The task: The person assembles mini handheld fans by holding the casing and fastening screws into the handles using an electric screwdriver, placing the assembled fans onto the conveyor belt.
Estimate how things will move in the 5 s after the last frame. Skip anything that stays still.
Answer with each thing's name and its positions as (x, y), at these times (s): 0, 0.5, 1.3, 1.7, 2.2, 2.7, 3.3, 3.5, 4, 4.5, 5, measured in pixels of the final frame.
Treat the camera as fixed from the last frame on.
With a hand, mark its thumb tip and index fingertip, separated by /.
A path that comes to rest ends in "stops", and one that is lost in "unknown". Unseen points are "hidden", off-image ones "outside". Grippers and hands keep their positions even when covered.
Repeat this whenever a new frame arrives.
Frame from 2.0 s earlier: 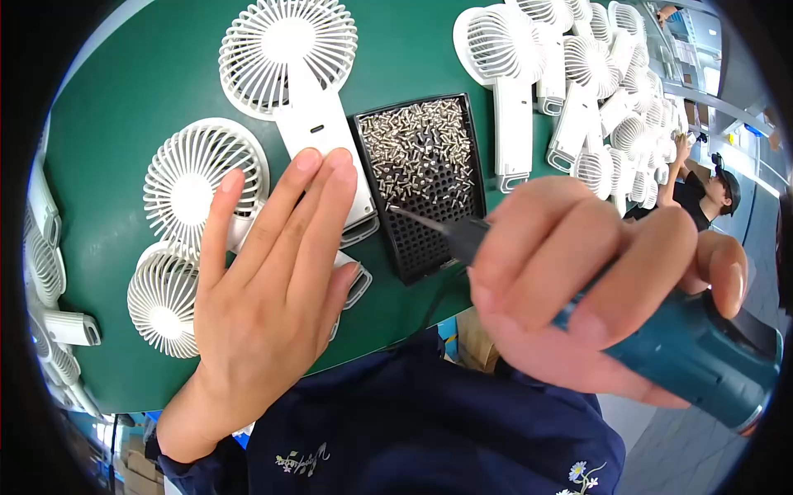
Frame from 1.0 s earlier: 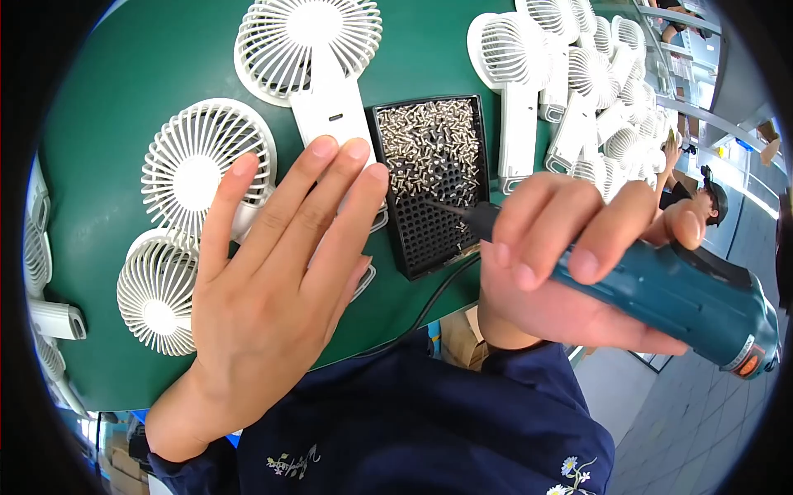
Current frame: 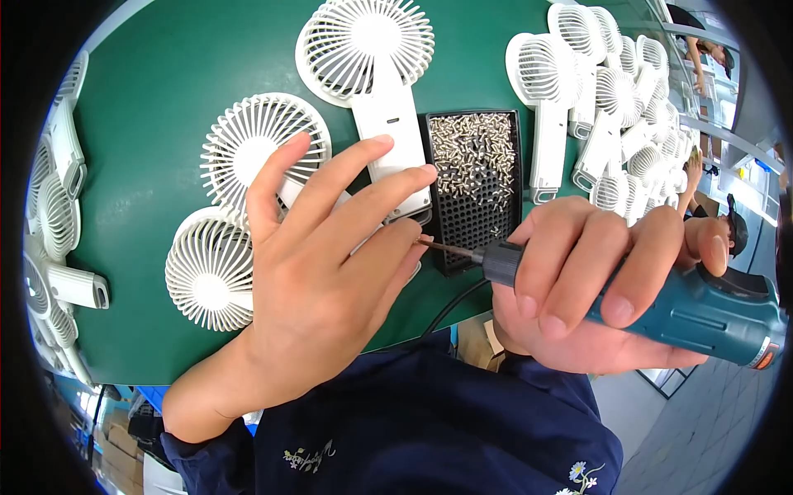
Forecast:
teal electric screwdriver: (638, 297) (645, 288) (628, 352) (637, 324) (629, 319) (665, 271) (657, 244) (661, 249) (644, 275) (631, 349) (620, 362)
white handheld fan: (295, 188) (295, 188) (323, 151) (328, 137) (330, 136) (330, 142) (330, 142) (330, 142) (330, 142) (340, 140) (344, 141)
left hand: (394, 248)/(397, 240) (400, 249)/(402, 239) (410, 212)/(416, 204) (415, 197)/(420, 187) (414, 197)/(423, 183) (429, 234)/(423, 220) (432, 263)/(424, 240) (435, 260)/(426, 240) (427, 266)/(420, 246) (401, 261)/(405, 238) (401, 255)/(414, 231)
right hand: (703, 371)/(730, 243) (714, 349)/(734, 212) (643, 445)/(710, 322) (649, 424)/(707, 263) (649, 427)/(711, 275) (717, 332)/(733, 208) (705, 275)/(702, 187) (706, 280)/(704, 195) (693, 319)/(703, 219) (634, 414)/(672, 284) (611, 403)/(637, 298)

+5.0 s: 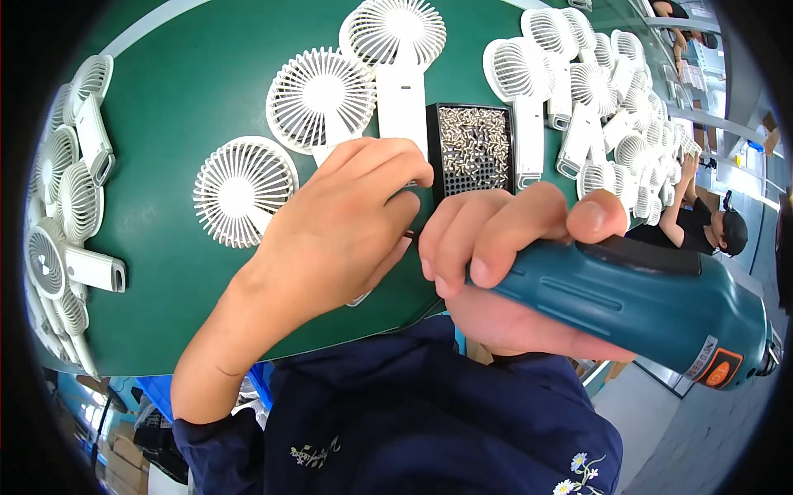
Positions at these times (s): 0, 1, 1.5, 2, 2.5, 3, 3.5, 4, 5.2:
teal electric screwdriver: (595, 295) (649, 228) (638, 237) (640, 249) (615, 269) (595, 333) (568, 355) (568, 316) (565, 337)
white handheld fan: (343, 140) (348, 155) (345, 167) (346, 159) stops
white handheld fan: (266, 217) (266, 217) (266, 217) (266, 217) (266, 217) (266, 217) (266, 217) (267, 239) (250, 248)
left hand: (396, 241)/(407, 216) (360, 255)/(398, 200) (380, 254)/(409, 206) (395, 254)/(418, 217) (407, 258)/(409, 245) (403, 262)/(402, 248) (396, 250)/(402, 239) (317, 253)/(331, 213) (357, 273)/(354, 268)
right hand: (599, 346)/(592, 223) (671, 293)/(680, 178) (676, 302)/(685, 180) (696, 297)/(685, 190) (684, 320)/(667, 185) (620, 403)/(622, 277) (538, 355)/(550, 301) (626, 376)/(592, 232) (649, 405)/(664, 287)

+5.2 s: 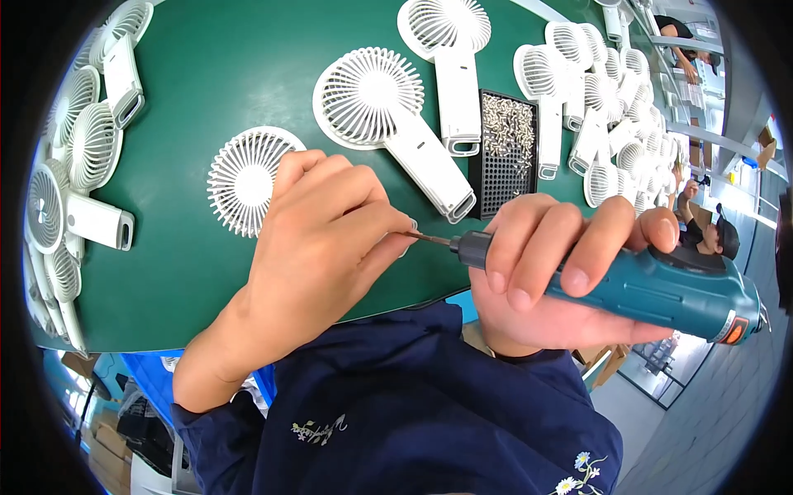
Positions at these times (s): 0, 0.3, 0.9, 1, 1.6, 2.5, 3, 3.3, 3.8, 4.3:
teal electric screwdriver: (607, 280) (603, 250) (595, 311) (594, 312) (630, 280) (647, 262) (625, 252) (623, 254) (628, 267) (621, 256)
white handheld fan: (297, 198) (301, 195) (302, 196) (302, 196) (305, 199) (317, 202) stops
left hand: (393, 241)/(398, 231) (394, 245)/(396, 233) (391, 250)/(396, 231) (390, 247)/(390, 235) (393, 242)/(406, 216) (433, 265)/(456, 226) (431, 265)/(428, 250) (426, 269)/(425, 257) (413, 270)/(410, 254) (419, 276)/(418, 261)
right hand: (676, 344)/(683, 221) (683, 298)/(668, 171) (635, 384)/(619, 244) (634, 386)/(615, 243) (674, 338)/(686, 229) (685, 302)/(683, 220) (678, 288)/(660, 190) (680, 285)/(662, 192) (681, 305)/(672, 201) (676, 289)/(665, 199)

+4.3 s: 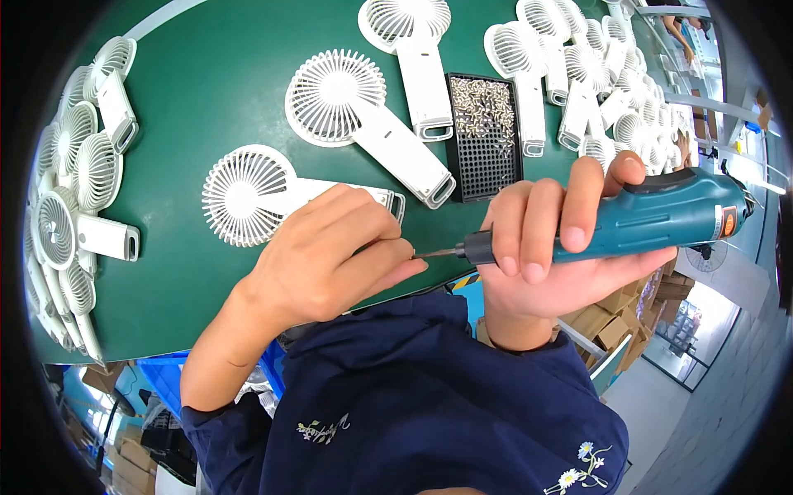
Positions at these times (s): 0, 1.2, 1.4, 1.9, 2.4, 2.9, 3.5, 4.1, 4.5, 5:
teal electric screwdriver: (607, 223) (601, 231) (598, 280) (560, 307) (537, 364) (637, 251) (630, 175) (618, 146) (607, 154) (609, 146)
white handheld fan: (416, 43) (416, 43) (416, 43) (416, 43) (416, 43) (416, 43) (416, 43) outside hidden hidden
white handheld fan: (369, 125) (369, 125) (369, 125) (369, 125) (369, 125) (358, 128) (371, 91) outside hidden hidden
white handheld fan: (292, 199) (292, 199) (294, 202) (287, 205) (280, 212) (273, 216) (238, 119) outside hidden hidden
left hand: (405, 266)/(398, 249) (402, 266)/(394, 248) (392, 255)/(388, 230) (384, 253)/(373, 236) (384, 247)/(383, 235) (395, 235)/(400, 160) (403, 174)/(409, 110) (367, 79)/(359, 29) outside (197, 67)/(149, 69)
right hand: (679, 256)/(645, 150) (677, 264)/(635, 159) (646, 352)/(605, 206) (567, 355)/(544, 240) (487, 353)/(493, 283) (684, 302)/(681, 201) (651, 211)/(631, 133) (640, 178)/(613, 107) (635, 178)/(608, 110) (641, 172)/(604, 97)

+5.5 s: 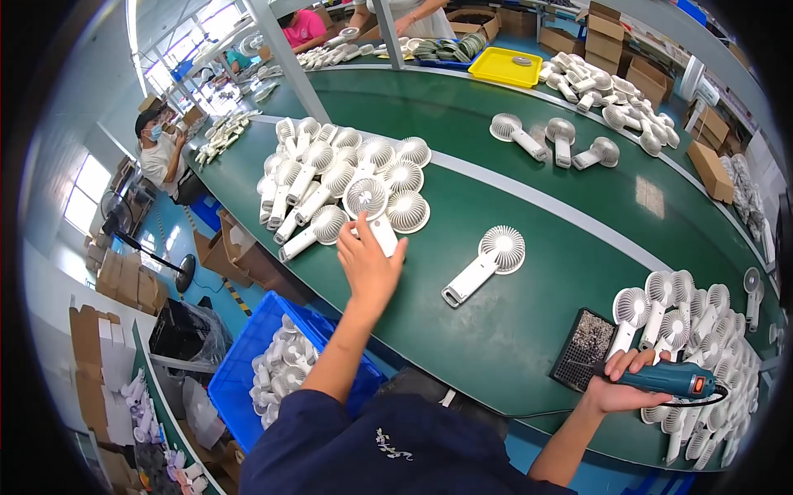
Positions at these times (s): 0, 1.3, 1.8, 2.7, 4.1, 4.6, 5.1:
teal electric screwdriver: (657, 377) (653, 378) (651, 376) (653, 377) (641, 361) (650, 380) (647, 366)
white handheld fan: (487, 264) (487, 264) (487, 264) (487, 264) (538, 337) (528, 303) (534, 301)
white handheld fan: (375, 218) (510, 226) (510, 252) (497, 257) (497, 305) (478, 294) (476, 291)
white handheld fan: (399, 215) (399, 215) (399, 215) (446, 239) (463, 338) (463, 332) (476, 351)
left hand: (397, 240)/(360, 214) (506, 234)/(491, 223) (506, 313)/(522, 281) (446, 281)/(454, 234) (507, 407)/(548, 352) (522, 351)/(537, 298) (520, 361)/(529, 348)
right hand: (671, 399)/(665, 346) (672, 396)/(661, 347) (669, 397)/(658, 346) (666, 411)/(660, 345) (663, 395)/(652, 325) (673, 420)/(676, 344) (648, 405)/(631, 332)

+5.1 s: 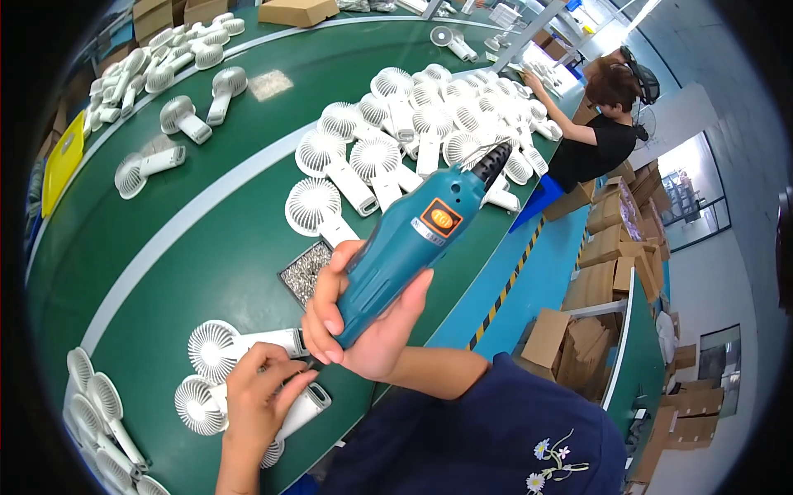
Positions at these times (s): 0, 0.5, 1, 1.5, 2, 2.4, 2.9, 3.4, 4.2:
teal electric screwdriver: (394, 254) (389, 251) (393, 273) (354, 308) (352, 228) (345, 230) (347, 314) (413, 223) (347, 319)
left hand: (312, 380)/(300, 367) (316, 376)/(299, 373) (322, 373)/(306, 361) (284, 362)/(281, 346) (286, 363)/(284, 345) unknown
right hand: (449, 271)/(331, 256) (439, 263)/(336, 253) (476, 266)/(342, 240) (450, 330)/(295, 271) (419, 194)/(326, 195) (399, 195)/(312, 201) (439, 342)/(289, 274) (494, 238)/(373, 162) (428, 326)/(297, 266)

